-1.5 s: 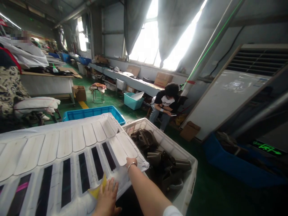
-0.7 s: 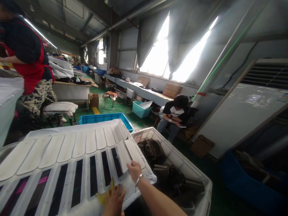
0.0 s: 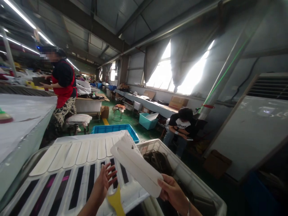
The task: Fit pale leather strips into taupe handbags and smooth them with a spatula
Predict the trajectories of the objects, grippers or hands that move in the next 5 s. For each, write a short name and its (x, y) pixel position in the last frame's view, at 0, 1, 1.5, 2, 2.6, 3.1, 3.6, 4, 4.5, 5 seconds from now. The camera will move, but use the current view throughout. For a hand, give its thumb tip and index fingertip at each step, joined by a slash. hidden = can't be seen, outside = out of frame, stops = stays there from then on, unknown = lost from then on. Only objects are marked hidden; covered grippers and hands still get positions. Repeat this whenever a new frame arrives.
pale leather strip: (136, 166) outside outside outside outside outside outside outside outside outside
left hand: (104, 166)/(111, 164) outside unknown

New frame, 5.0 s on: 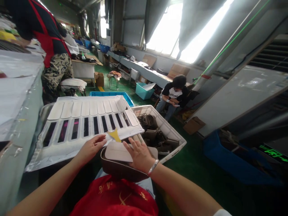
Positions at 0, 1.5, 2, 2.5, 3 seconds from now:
pale leather strip: (126, 154) (134, 163) (126, 160) (130, 159) (127, 159)
taupe handbag: (126, 167) (125, 167) (120, 163) stops
left hand: (107, 140)/(107, 136) (123, 155)/(131, 151) (136, 182)/(146, 167) (134, 167)/(141, 154) (135, 181)/(147, 171)
right hand: (127, 164)/(124, 142) (150, 164)/(152, 164) (154, 168)/(153, 165) (155, 175)/(150, 161) (154, 173)/(148, 168)

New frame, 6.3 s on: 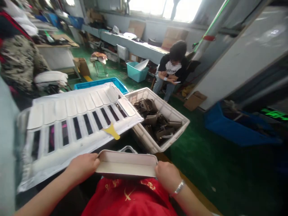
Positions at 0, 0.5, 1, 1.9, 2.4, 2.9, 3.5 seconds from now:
pale leather strip: (127, 167) (127, 168) (127, 167) (129, 167) (128, 165) (127, 168) (119, 169)
taupe handbag: (127, 169) (127, 169) (127, 168) (128, 168) (128, 166) (127, 172) (119, 170)
left hand: (96, 159)/(94, 166) (98, 157)/(93, 167) (100, 158)/(94, 168) (100, 158)/(95, 169) (103, 156)/(94, 167) unknown

